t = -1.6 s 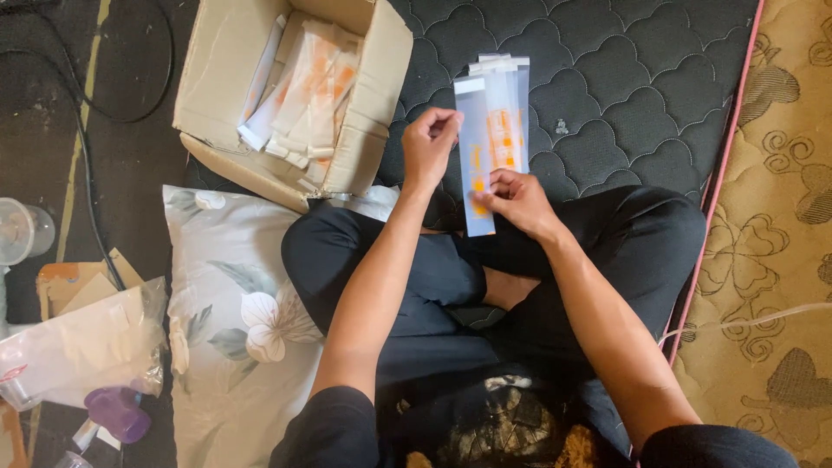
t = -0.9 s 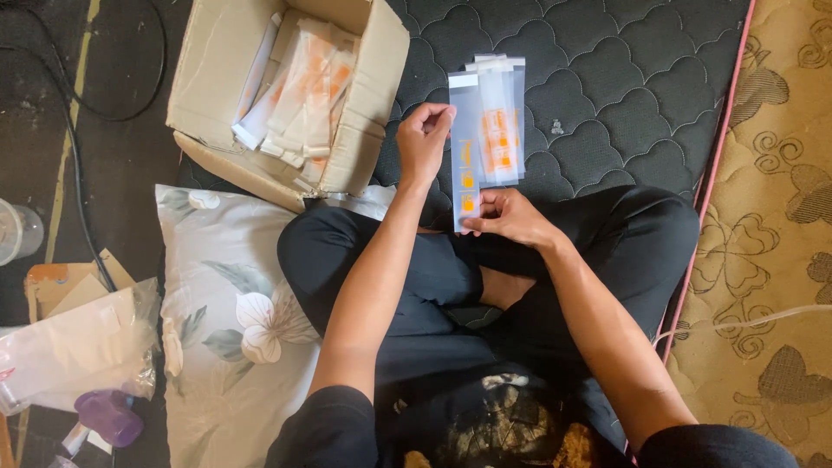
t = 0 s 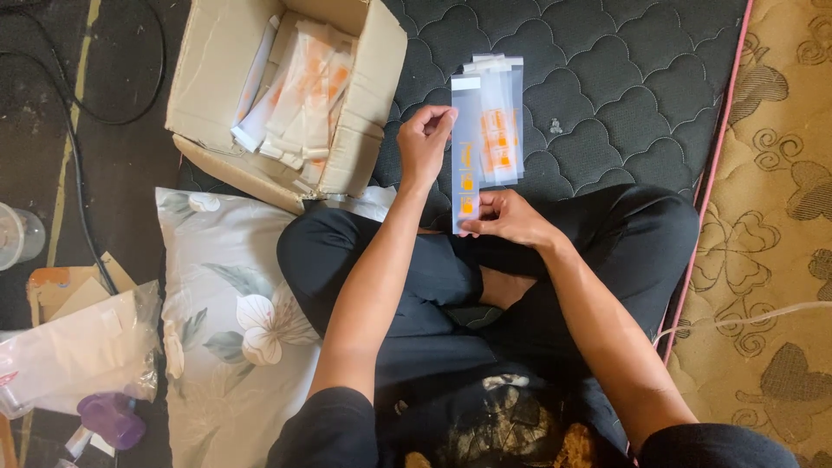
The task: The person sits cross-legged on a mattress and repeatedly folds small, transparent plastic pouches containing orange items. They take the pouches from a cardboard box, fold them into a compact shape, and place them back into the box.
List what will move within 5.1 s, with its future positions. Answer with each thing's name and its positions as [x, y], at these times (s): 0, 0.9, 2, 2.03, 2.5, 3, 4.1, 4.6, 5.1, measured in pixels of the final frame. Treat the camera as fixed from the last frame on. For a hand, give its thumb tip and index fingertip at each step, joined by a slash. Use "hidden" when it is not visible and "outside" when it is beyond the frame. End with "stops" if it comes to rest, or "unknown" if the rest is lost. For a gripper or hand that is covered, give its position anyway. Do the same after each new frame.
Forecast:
clear plastic pouch with orange print: [467, 155] [507, 163] [460, 173] [459, 173] [458, 173] [458, 174] [538, 147] [519, 136] [520, 135]
left hand: [454, 117]/[455, 110] [469, 170]/[467, 179] [456, 113]/[454, 111] [456, 113]/[454, 110] [458, 115]/[456, 111] [456, 116]/[454, 112] [489, 150]/[485, 152] [450, 136]/[453, 142] [444, 135]/[451, 129]
right hand: [461, 230]/[461, 219] [534, 153]/[512, 147] [471, 215]/[461, 219] [471, 215]/[461, 220] [471, 219]/[460, 223] [469, 219]/[459, 223] [526, 148]/[520, 149] [559, 141]/[559, 139] [562, 137]/[562, 140]

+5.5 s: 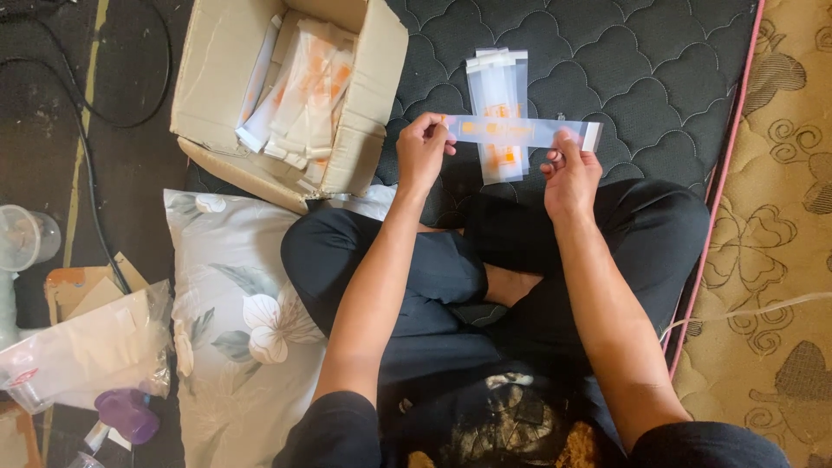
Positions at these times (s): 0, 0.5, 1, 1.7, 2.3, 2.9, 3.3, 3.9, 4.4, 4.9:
clear plastic pouch with orange print: [523, 131] [521, 131] [535, 136] [503, 163] [463, 152] [462, 154] [466, 157] [461, 156] [459, 130] [530, 152]
left hand: [443, 129]/[451, 121] [439, 125]/[450, 115] [453, 144]/[458, 144] [498, 153]/[501, 150] [445, 111]/[446, 107] [448, 112]/[446, 108] [450, 110]/[452, 108] [444, 115]/[444, 109] [427, 108]/[428, 101] [501, 171]/[498, 165]
right hand: [564, 134]/[564, 137] [563, 135]/[561, 140] [578, 127]/[577, 130] [507, 160]/[510, 149] [467, 214]/[464, 205] [466, 215]/[461, 205] [463, 217]/[458, 207] [463, 215]/[458, 207] [481, 186]/[482, 184] [504, 162]/[503, 168]

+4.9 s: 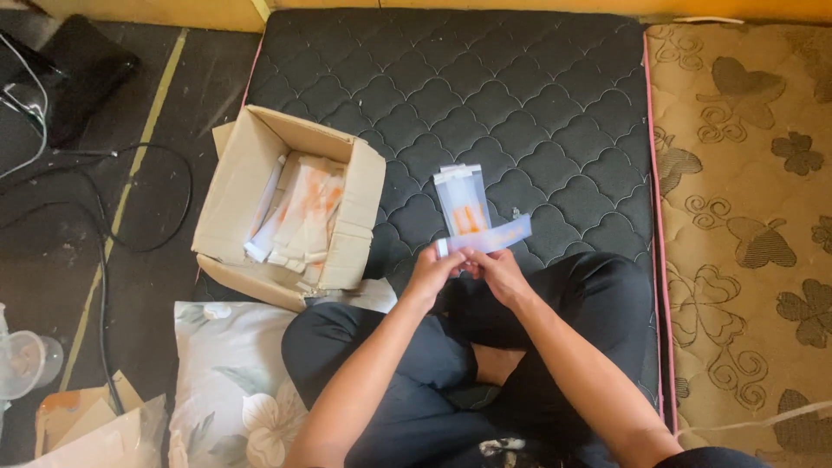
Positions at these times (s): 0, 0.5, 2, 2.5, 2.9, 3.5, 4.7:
clear plastic pouch with orange print: [485, 239] [461, 239] [437, 236] [439, 237] [442, 245] [461, 248] [429, 242]
left hand: [464, 255]/[461, 252] [418, 246]/[420, 249] [384, 242]/[389, 234] [384, 245]/[388, 240] [391, 256]/[393, 258] [458, 248]/[458, 245] [414, 203]/[412, 198]
right hand: [466, 249]/[467, 255] [491, 232]/[494, 238] [489, 232]/[488, 226] [490, 234]/[490, 229] [490, 234]/[489, 234] [465, 252]/[471, 239] [441, 289]/[440, 282]

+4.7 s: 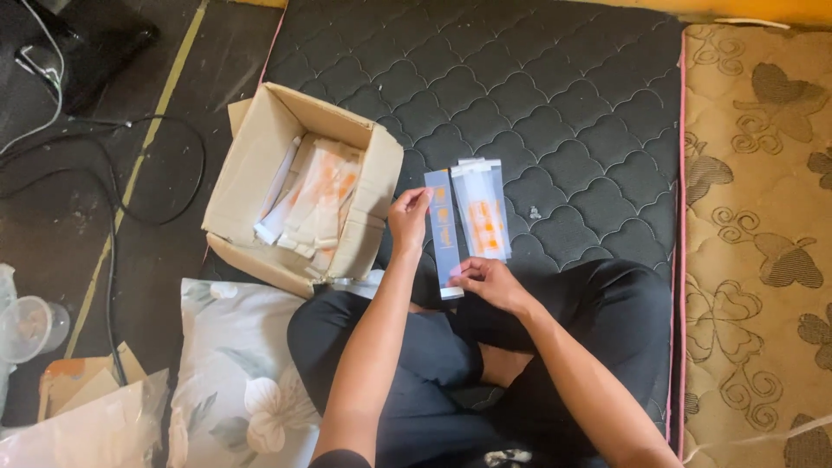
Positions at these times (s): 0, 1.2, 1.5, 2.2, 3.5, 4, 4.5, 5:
clear plastic pouch with orange print: [445, 234] [444, 240] [446, 240] [483, 240] [444, 227] [442, 226] [449, 220] [474, 221]
left hand: [431, 193]/[429, 188] [430, 198]/[428, 193] [431, 206]/[432, 201] [473, 238]/[473, 231] [432, 200]/[431, 198] [429, 198]/[428, 196] [433, 201]/[432, 200] [449, 203]/[446, 204]
right hand: [455, 283]/[454, 275] [453, 289]/[454, 283] [457, 286]/[459, 279] [499, 239]/[488, 230] [455, 288]/[451, 286] [454, 285]/[450, 285] [461, 274]/[464, 269] [459, 277]/[479, 267]

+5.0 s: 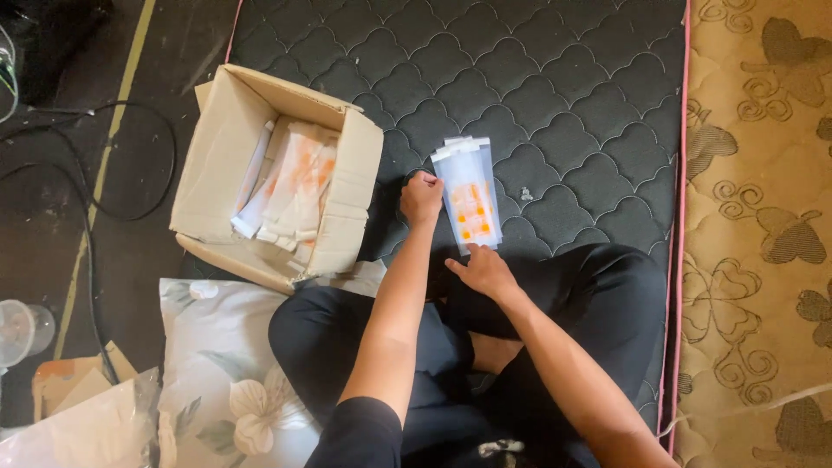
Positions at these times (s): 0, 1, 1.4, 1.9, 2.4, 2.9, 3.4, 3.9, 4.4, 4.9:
clear plastic pouch with orange print: hidden hidden hidden [279, 143] [487, 210] [476, 213] [453, 200] [446, 198] stops
left hand: [439, 182]/[436, 183] [311, 188]/[302, 184] [300, 182]/[305, 185] [288, 154]/[297, 146] [417, 222]/[417, 218] [406, 216]/[407, 213] [385, 202]/[388, 199] [376, 198]/[384, 193] stops
right hand: [449, 261]/[471, 249] [309, 185]/[301, 177] [334, 187]/[339, 180] [299, 147]/[288, 154] [456, 202]/[452, 191] [467, 203]/[467, 205] [509, 193]/[509, 193] [508, 195]/[504, 191] stops

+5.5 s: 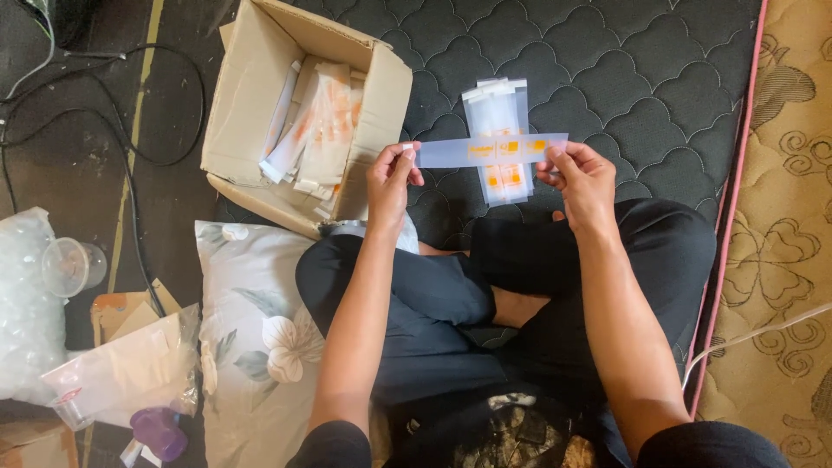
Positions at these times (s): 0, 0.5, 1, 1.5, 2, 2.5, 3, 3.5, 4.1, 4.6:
clear plastic pouch with orange print: [487, 151] [509, 180] [490, 189] [481, 178] [472, 181] [468, 182] [469, 181] [485, 150] [532, 180] [514, 163]
left hand: [411, 151]/[418, 142] [453, 213]/[456, 206] [483, 186]/[484, 184] [461, 125]/[465, 124] [451, 134]/[453, 130] [450, 135]/[451, 131] [449, 133]/[451, 131] [427, 146]/[425, 123] [495, 187]/[496, 194] [447, 168]/[455, 172]
right hand: [555, 150]/[553, 147] [553, 150]/[554, 147] [489, 187]/[496, 160] [478, 227]/[485, 197] [475, 228]/[477, 220] [469, 230]/[473, 224] [468, 229]/[473, 223] [533, 173]/[541, 170] [511, 179]/[518, 183] [558, 161]/[559, 166]

